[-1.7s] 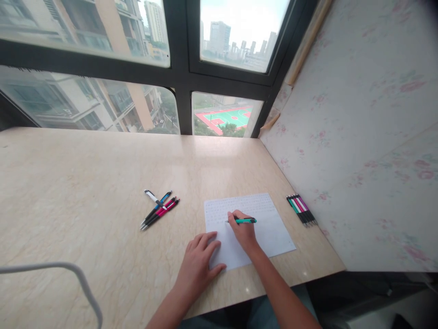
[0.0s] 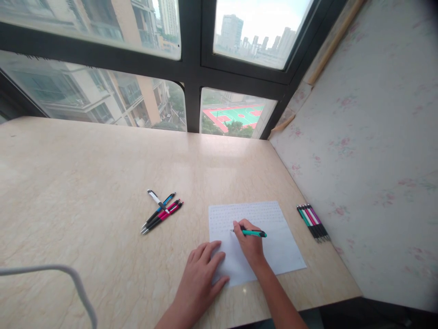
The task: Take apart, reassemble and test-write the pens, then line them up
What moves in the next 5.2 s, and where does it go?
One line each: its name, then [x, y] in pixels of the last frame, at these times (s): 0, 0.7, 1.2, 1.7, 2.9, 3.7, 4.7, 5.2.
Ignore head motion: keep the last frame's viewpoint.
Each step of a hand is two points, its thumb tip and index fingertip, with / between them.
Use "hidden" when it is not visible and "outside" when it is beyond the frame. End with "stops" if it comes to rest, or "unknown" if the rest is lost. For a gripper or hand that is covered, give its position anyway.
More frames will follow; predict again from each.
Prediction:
green pen with black grip: [250, 233] [251, 233] [251, 234] [251, 232] [262, 229] [262, 243] [241, 241] [242, 244]
right hand: [236, 223]/[239, 235] [236, 223]/[240, 236] [235, 223]/[239, 236] [237, 222]/[242, 236] [247, 218]/[247, 229] [257, 237]/[262, 220] [246, 249]/[243, 243] [250, 253]/[246, 252]

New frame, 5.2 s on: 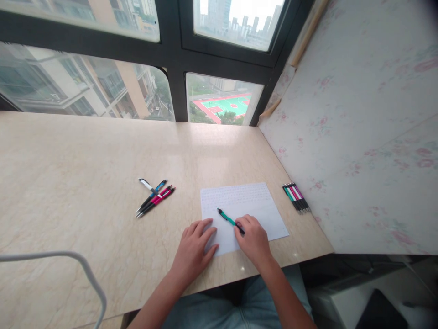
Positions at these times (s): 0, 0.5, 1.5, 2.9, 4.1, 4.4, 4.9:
green pen with black grip: [231, 220] [289, 198] stops
white pen barrel with black clicker: [146, 185] [146, 185] [146, 185] [202, 204] [210, 230] stops
small silver pen tip: hidden hidden hidden [219, 229] [238, 234] [240, 233] [247, 230]
black rubber pen grip: hidden hidden hidden [213, 220] [230, 233] [231, 232] [228, 230]
left hand: [212, 245]/[217, 233] [212, 242]/[215, 231] [210, 238]/[214, 230] [207, 208]/[201, 197] [222, 231]/[223, 231] [223, 231]/[224, 230] [220, 229]/[220, 226]
right hand: [238, 228]/[234, 227] [294, 206]/[292, 204] [281, 210]/[278, 208] [268, 218]/[263, 217] [239, 236]/[237, 241] [241, 231]/[238, 243] [246, 228]/[244, 230]

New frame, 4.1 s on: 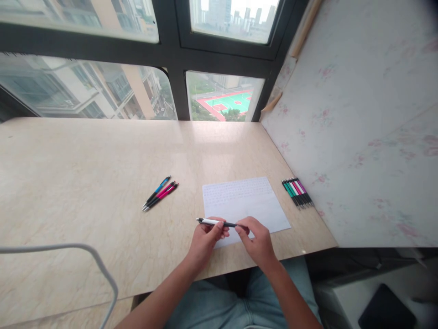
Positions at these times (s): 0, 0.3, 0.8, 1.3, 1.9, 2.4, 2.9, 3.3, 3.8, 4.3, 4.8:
white pen barrel with black clicker: [211, 222] [210, 224] [209, 223] [202, 221] [198, 217] [198, 215] [199, 215] [185, 209] [190, 213] [202, 217] [206, 223]
small silver pen tip: [238, 226] [240, 225] [247, 222] [225, 207] [221, 203] stops
black rubber pen grip: [230, 225] [231, 224] [229, 222] [223, 223] [220, 219] [220, 217] [223, 216] [238, 207] [225, 206] stops
black pen front tube: hidden hidden hidden hidden hidden hidden hidden [206, 206] [211, 210] [221, 220] [223, 229]
left hand: [223, 223]/[224, 224] [223, 224]/[225, 222] [221, 221]/[221, 219] [216, 222]/[218, 222] [211, 218]/[214, 218] [212, 216]/[213, 216] [211, 217]/[212, 216] [199, 210]/[199, 207] [203, 212]/[204, 210] [214, 221]/[214, 219] [216, 227]/[219, 227]
right hand: [239, 228]/[237, 232] [241, 223]/[239, 235] [246, 220]/[244, 222] [227, 211]/[224, 212] [225, 208]/[219, 206] [230, 211]/[227, 222] [229, 219]/[228, 220] [243, 210]/[242, 208] [231, 210]/[231, 208] [222, 220]/[223, 229] [222, 223]/[225, 240]

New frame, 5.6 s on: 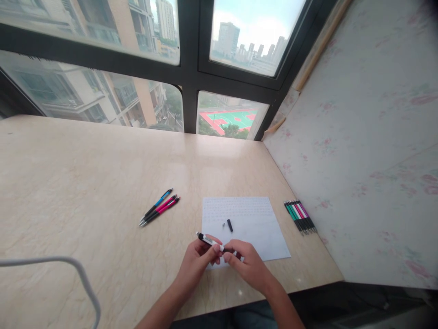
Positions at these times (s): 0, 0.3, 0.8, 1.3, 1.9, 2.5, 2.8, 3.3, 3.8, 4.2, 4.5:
black pen front tube: [229, 250] [230, 247] [228, 246] [228, 245] [231, 244] [247, 233] [244, 225] [232, 228] stops
left hand: [221, 245]/[220, 247] [218, 243]/[219, 242] [218, 242]/[218, 242] [218, 241]/[217, 242] [217, 243]/[218, 242] [212, 238]/[212, 236] [214, 240]/[214, 239] [216, 241]/[215, 239] [218, 242]/[217, 241] [218, 242]/[215, 241] [214, 239]/[209, 237]
right hand: [225, 253]/[224, 264] [229, 252]/[228, 242] [233, 242]/[230, 247] [233, 241]/[230, 255] [231, 246]/[228, 237] [250, 235]/[246, 234] [244, 225]/[241, 226] [237, 230]/[233, 229] [231, 237]/[234, 249] [230, 245]/[226, 250] [230, 243]/[227, 247]

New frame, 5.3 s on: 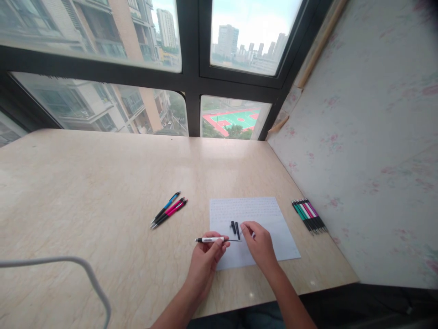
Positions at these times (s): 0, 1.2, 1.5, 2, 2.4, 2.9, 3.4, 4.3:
white pen barrel with black clicker: [211, 239] [215, 238] [215, 239] [216, 239] [216, 239] [217, 239] [223, 243] [253, 226]
thin pen ink refill: [233, 240] [245, 232] stops
tiny metal pen spring: [242, 229] [236, 239] [236, 238] [251, 229] hidden hidden hidden hidden
left hand: [223, 240]/[218, 237] [226, 242]/[223, 240] [226, 242]/[224, 240] [227, 242]/[226, 241] [227, 242]/[226, 241] [228, 243]/[227, 241] [234, 249]/[229, 246] [233, 253]/[237, 268]
right hand: [244, 226]/[240, 230] [254, 236]/[252, 235] [240, 240]/[237, 239] [254, 229]/[252, 232] [248, 239]/[250, 244] [244, 238]/[242, 242] [236, 252]/[231, 252] [253, 258]/[252, 280]

